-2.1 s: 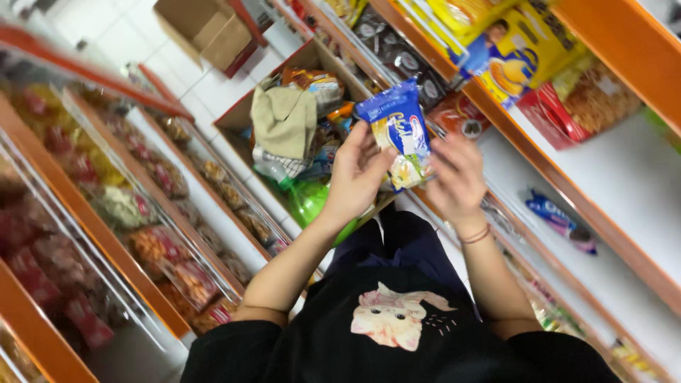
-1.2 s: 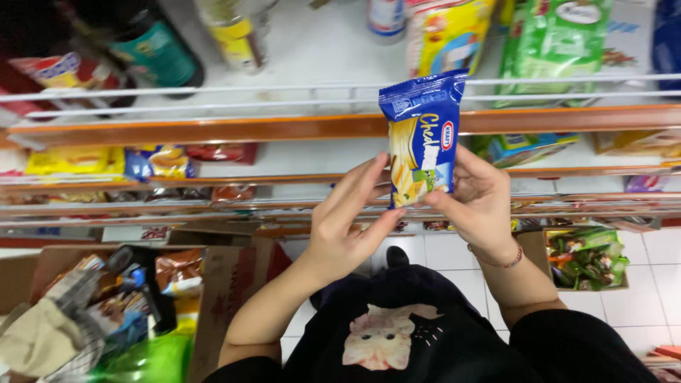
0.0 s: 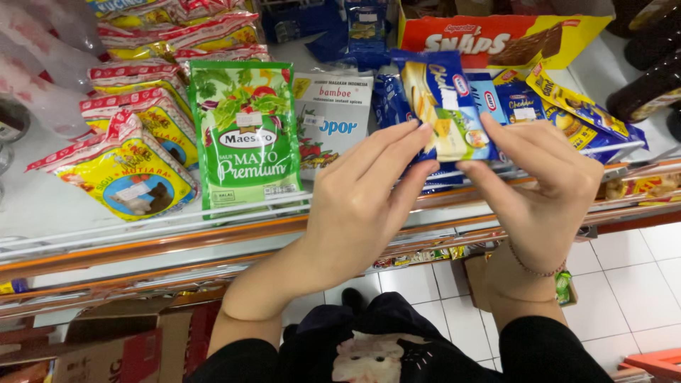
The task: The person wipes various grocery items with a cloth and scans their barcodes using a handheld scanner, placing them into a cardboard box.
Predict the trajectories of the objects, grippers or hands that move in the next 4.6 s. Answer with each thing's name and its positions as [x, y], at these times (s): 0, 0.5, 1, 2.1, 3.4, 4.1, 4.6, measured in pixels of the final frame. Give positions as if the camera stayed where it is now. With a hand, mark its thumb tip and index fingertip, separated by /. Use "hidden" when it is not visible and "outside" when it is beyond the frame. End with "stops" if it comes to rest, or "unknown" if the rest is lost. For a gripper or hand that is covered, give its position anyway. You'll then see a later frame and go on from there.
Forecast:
left hand: [431, 167]/[422, 128] [435, 162]/[424, 129] [435, 155]/[425, 122] outside outside outside outside
right hand: [462, 162]/[488, 112] [470, 156]/[485, 108] [467, 151]/[485, 110] [134, 372]/[120, 369] outside outside outside

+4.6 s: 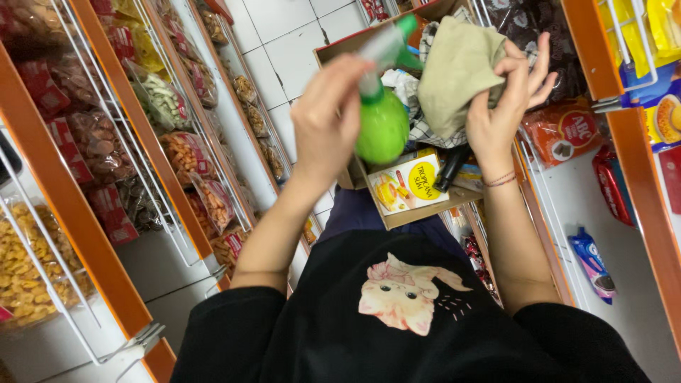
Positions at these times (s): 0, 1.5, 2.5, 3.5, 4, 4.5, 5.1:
beige cloth: [460, 72] [499, 95] [514, 59] [325, 39] [572, 26] [672, 190] outside
checkered cloth: [434, 90] [455, 71] hidden [491, 76] stops
green spray bottle: [381, 119] [367, 54] [399, 59] stops
Kraft All-In-1 cheese box: [366, 107] [366, 107] hidden [400, 74] [535, 100] outside outside
left hand: [351, 85]/[364, 66] [313, 29]/[312, 17] [456, 124]/[478, 65] [336, 105]/[313, 67] [477, 145]/[498, 96] [510, 214]/[524, 195] [669, 218]/outside
right hand: [487, 86]/[494, 72] [521, 90]/[503, 69] [481, 98]/[493, 78] [401, 116]/[419, 97] [495, 143]/[517, 101] outside [673, 213]/[623, 146]

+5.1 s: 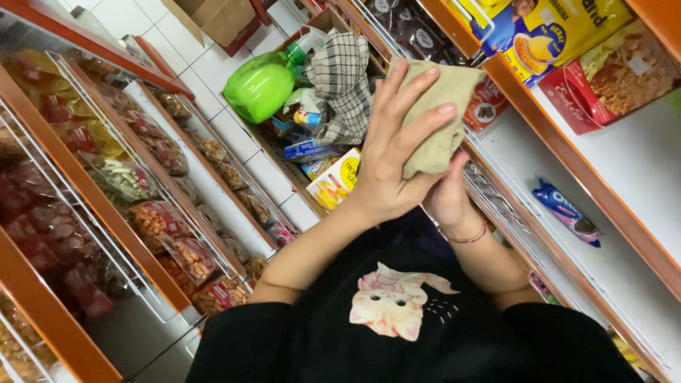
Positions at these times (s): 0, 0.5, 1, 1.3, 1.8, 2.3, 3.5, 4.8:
beige cloth: [436, 115] [389, 142] [330, 152] [277, 142] [285, 189] stops
checkered cloth: [340, 85] [340, 85] [340, 85] [340, 85] [325, 59] [365, 114] [352, 127] [373, 110]
Kraft All-In-1 cheese box: [436, 130] [430, 130] [451, 84] [405, 111] [416, 126] [411, 131] [427, 119] [394, 155]
left hand: [454, 162]/[447, 115] [394, 164]/[402, 117] [350, 174]/[357, 138] [321, 144]/[302, 119] [353, 113]/[324, 52] [355, 148]/[347, 88] [361, 148]/[355, 109] [386, 131]/[372, 112]
right hand: [469, 156]/[424, 106] [469, 121]/[419, 86] [524, 62]/[436, 60] [457, 75]/[388, 81] [462, 103]/[406, 94] [440, 115]/[399, 97] [480, 113]/[424, 86] [428, 121]/[393, 113]

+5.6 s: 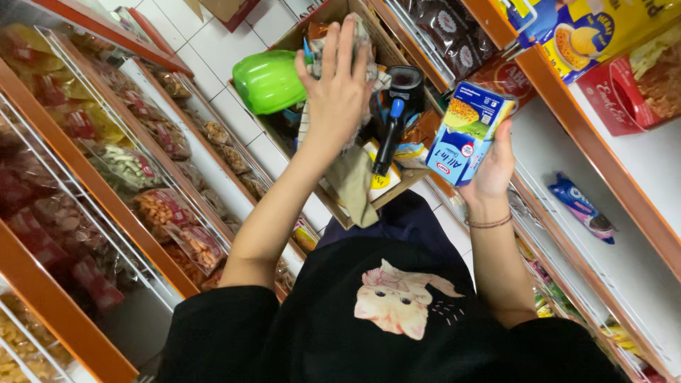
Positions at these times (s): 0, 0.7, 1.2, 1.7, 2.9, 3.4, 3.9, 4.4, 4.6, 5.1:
checkered cloth: [346, 74] [310, 79] [310, 79] [310, 79] [310, 79] [310, 79] [310, 79] hidden hidden hidden
Kraft All-In-1 cheese box: [469, 134] [479, 113] [475, 84] [470, 68] [453, 108] [474, 152] [592, 284] outside outside outside
black handheld barcode scanner: [397, 109] [395, 95] [394, 120] [441, 164] [374, 85] [369, 115] [369, 115] hidden hidden hidden
left hand: [367, 86]/[360, 50] [395, 132]/[364, 81] [414, 172]/[409, 150] [447, 203]/[445, 147] [389, 113]/[356, 74] [435, 170]/[454, 129] [594, 253]/[618, 213] outside outside outside
right hand: [511, 122]/[475, 102] [454, 140]/[485, 71] [499, 85]/[493, 49] [491, 59]/[476, 51] [457, 113]/[499, 79] [466, 186]/[534, 125] [562, 312]/[636, 278] outside outside outside

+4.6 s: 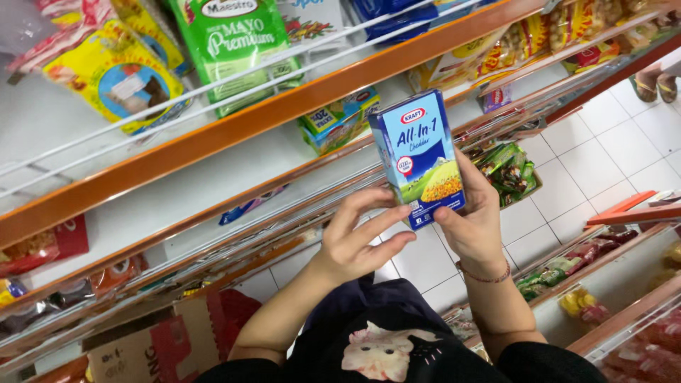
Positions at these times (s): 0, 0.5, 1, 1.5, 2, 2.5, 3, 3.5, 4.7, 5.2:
blue Kraft cheddar packet: [392, 13] [392, 13] [392, 13] [392, 13] outside outside outside outside hidden hidden
Kraft All-In-1 cheese box: [419, 160] [442, 92] outside outside outside outside outside outside hidden hidden
left hand: [412, 235]/[402, 206] [411, 163]/[414, 130] [444, 76]/[461, 43] outside outside outside outside outside [205, 326]/[184, 330] outside
right hand: [436, 213]/[441, 146] [433, 163]/[468, 92] [475, 89]/[531, 48] outside outside outside outside outside [220, 277]/[210, 280] outside

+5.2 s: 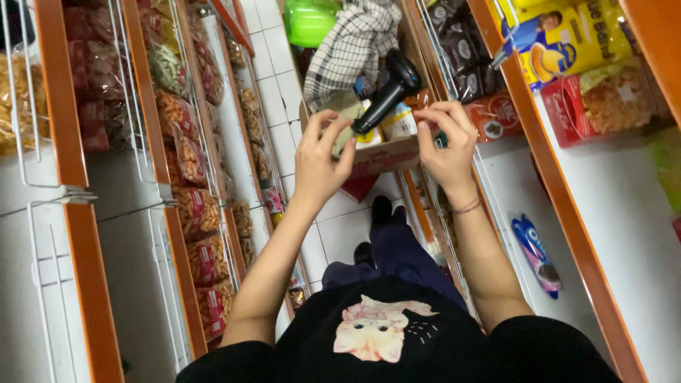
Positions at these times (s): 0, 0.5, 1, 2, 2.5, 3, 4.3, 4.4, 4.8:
checkered cloth: [349, 48] [352, 61] [385, 39] [363, 67] [352, 67] [337, 68] hidden hidden hidden
Kraft All-In-1 cheese box: hidden hidden hidden [325, 67] [360, 87] [446, 138] outside outside outside
left hand: [353, 140]/[349, 121] [324, 86]/[325, 50] [319, 90]/[323, 89] [315, 63]/[318, 47] [343, 81]/[344, 59] [392, 160]/[431, 105] outside outside outside
right hand: [423, 122]/[419, 114] [358, 89]/[376, 24] [390, 44]/[405, 16] [358, 99]/[357, 80] [351, 126]/[375, 73] [422, 179]/[460, 145] outside outside outside

